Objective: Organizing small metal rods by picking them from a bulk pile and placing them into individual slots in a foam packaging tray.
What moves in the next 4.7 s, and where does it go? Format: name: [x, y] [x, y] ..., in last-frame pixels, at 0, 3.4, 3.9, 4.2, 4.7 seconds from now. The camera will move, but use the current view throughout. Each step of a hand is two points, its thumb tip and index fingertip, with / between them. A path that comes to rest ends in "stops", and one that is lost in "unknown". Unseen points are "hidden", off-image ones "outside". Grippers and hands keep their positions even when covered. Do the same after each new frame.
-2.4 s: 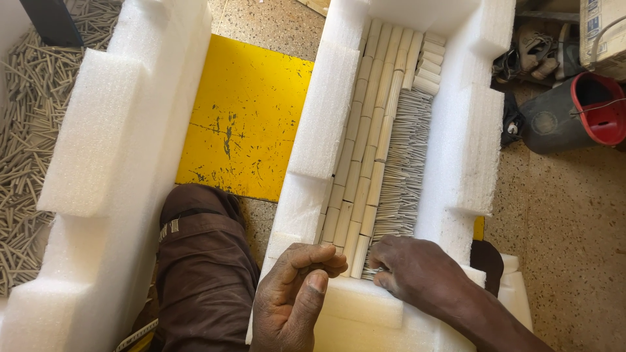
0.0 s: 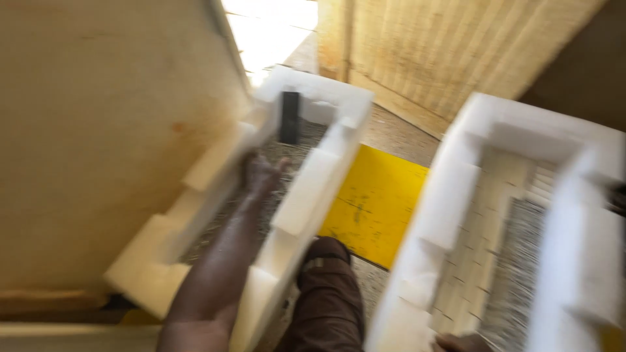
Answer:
left hand: [289, 161]/[262, 152] [305, 158]/[317, 147] [293, 227]/[295, 189] [297, 222]/[293, 193] [278, 205]/[272, 190]

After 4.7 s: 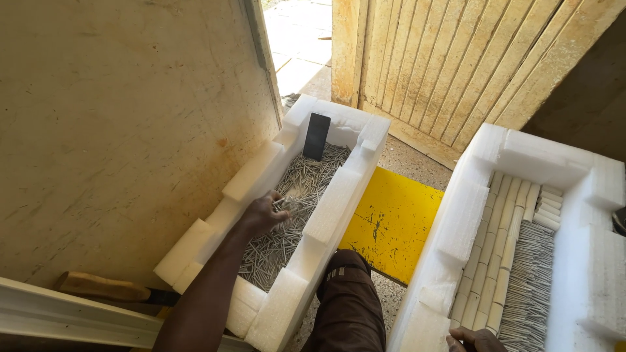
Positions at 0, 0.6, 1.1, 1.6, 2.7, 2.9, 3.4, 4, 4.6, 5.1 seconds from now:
bunch of small grey metal rods: [277, 204] [269, 209] [266, 208] [266, 209] [270, 205] [267, 203] [348, 272] [411, 319] [435, 315] [444, 291]
thin grey metal rod: hidden hidden hidden hidden hidden hidden hidden outside outside [536, 319]
left hand: [288, 216]/[282, 203] [265, 191]/[270, 191] [260, 189]/[266, 190] [253, 190]/[273, 192] [266, 193]/[273, 204] [258, 186]/[266, 197] [347, 239]/[354, 260] [400, 278]/[421, 308] [421, 277]/[448, 305] [435, 258]/[457, 285]
right hand: [451, 342]/[452, 335] [453, 344]/[459, 333] [455, 341]/[461, 331] [461, 336]/[469, 330] [458, 339]/[458, 331] [457, 337]/[463, 328] [416, 334]/[412, 316] outside/[434, 347] outside [540, 325]/[535, 318]

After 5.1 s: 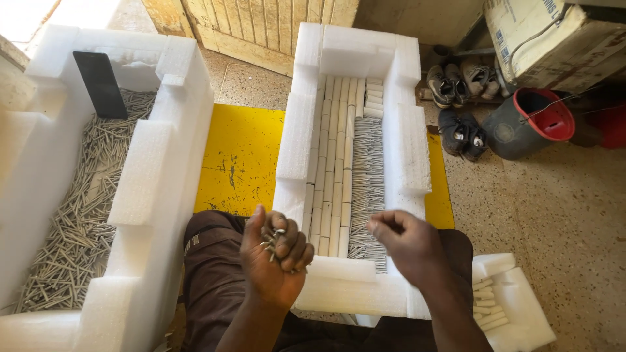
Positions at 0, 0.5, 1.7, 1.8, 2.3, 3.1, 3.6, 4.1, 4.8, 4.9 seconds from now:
bunch of small grey metal rods: [272, 241] [294, 231] stops
thin grey metal rod: [371, 223] [357, 184] hidden hidden hidden hidden hidden hidden hidden hidden
left hand: [258, 210]/[279, 230] [280, 203]/[298, 221] stops
right hand: [372, 228]/[373, 222] [357, 195]/[363, 188] [374, 220]/[371, 218] [373, 219]/[369, 220] [369, 211]/[362, 217] [352, 231]/[355, 215] [352, 233]/[356, 224] [359, 217]/[365, 217] [355, 238]/[359, 221] [354, 240]/[359, 221]

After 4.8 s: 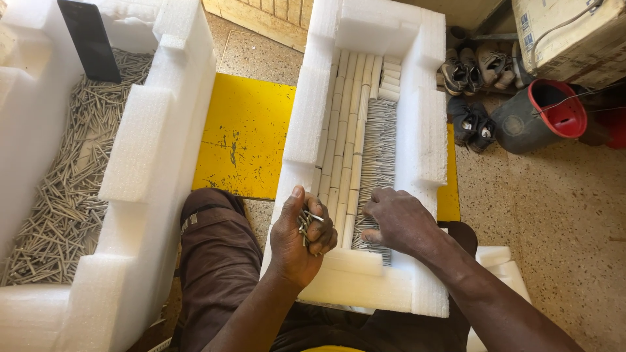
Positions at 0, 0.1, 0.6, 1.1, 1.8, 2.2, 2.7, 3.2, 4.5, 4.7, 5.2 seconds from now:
left hand: [293, 190]/[314, 212] [293, 189]/[314, 212] [294, 191]/[315, 213] [300, 191]/[318, 212] [304, 187]/[323, 208] [305, 186]/[322, 204] [304, 185]/[324, 204] [305, 186]/[322, 203] [289, 196]/[313, 201] [289, 198]/[311, 201] [281, 194]/[303, 196]
right hand: [362, 230]/[368, 212] [362, 232]/[368, 212] [364, 230]/[372, 222] [367, 231]/[369, 218] [370, 228]/[361, 229] [374, 235]/[371, 239] [373, 244]/[379, 247] [379, 233]/[382, 238] [342, 272]/[350, 264] [342, 271]/[349, 271] [386, 245]/[399, 252]

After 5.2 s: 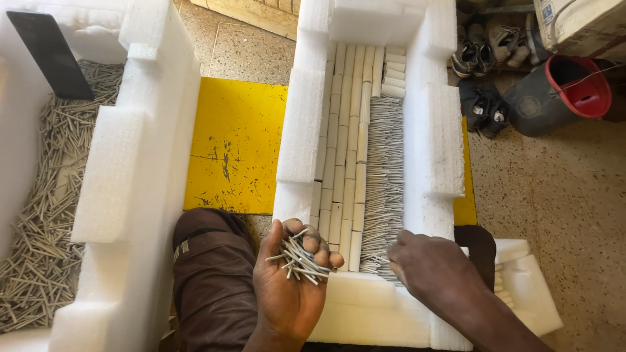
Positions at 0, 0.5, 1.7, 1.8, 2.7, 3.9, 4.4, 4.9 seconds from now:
bunch of small grey metal rods: [299, 259] [303, 257] [313, 250] [310, 248] [310, 253] [312, 259] [305, 257] [304, 254]
thin grey metal rod: hidden hidden [333, 267] [351, 271] hidden hidden hidden hidden
thin grey metal rod: hidden hidden hidden hidden hidden [338, 276] [381, 248] hidden
left hand: [272, 224]/[297, 227] [275, 221]/[303, 225] [284, 217]/[306, 223] [281, 216]/[303, 221] [282, 221]/[306, 227] [284, 227]/[307, 233] [275, 222]/[296, 230] [278, 221]/[298, 227]
right hand: [393, 264]/[408, 270] [378, 263]/[383, 265] [347, 285]/[353, 280] [364, 283]/[371, 284] [385, 260]/[391, 259] [345, 290]/[355, 283] [406, 257]/[411, 258] [377, 257]/[384, 255]

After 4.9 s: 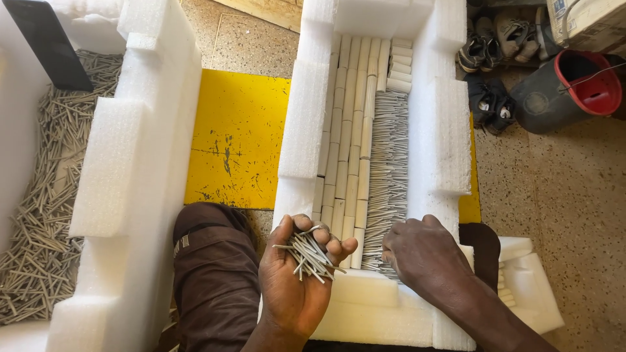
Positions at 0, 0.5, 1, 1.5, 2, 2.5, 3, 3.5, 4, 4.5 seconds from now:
bunch of small grey metal rods: [309, 254] [312, 256] [312, 262] [312, 264] [312, 267] [291, 274] [295, 266] [298, 269] [301, 272] [301, 275]
thin grey metal rod: hidden hidden hidden hidden hidden [308, 293] [310, 292] [391, 173] [377, 98] [375, 99]
left hand: [282, 219]/[303, 226] [283, 220]/[304, 229] [282, 226]/[306, 234] [281, 227]/[305, 236] [279, 229]/[306, 238] [258, 236]/[284, 249] [267, 230]/[289, 238] [276, 227]/[297, 256] [285, 228]/[304, 257] [285, 231]/[303, 260]
right hand: [382, 257]/[390, 254] [385, 254]/[395, 258] [399, 253]/[402, 257] [396, 251]/[399, 255] [382, 278]/[381, 276] [322, 307]/[319, 289] [323, 322]/[321, 299] [396, 185]/[398, 176] [379, 110]/[381, 110] [375, 108]/[380, 105]

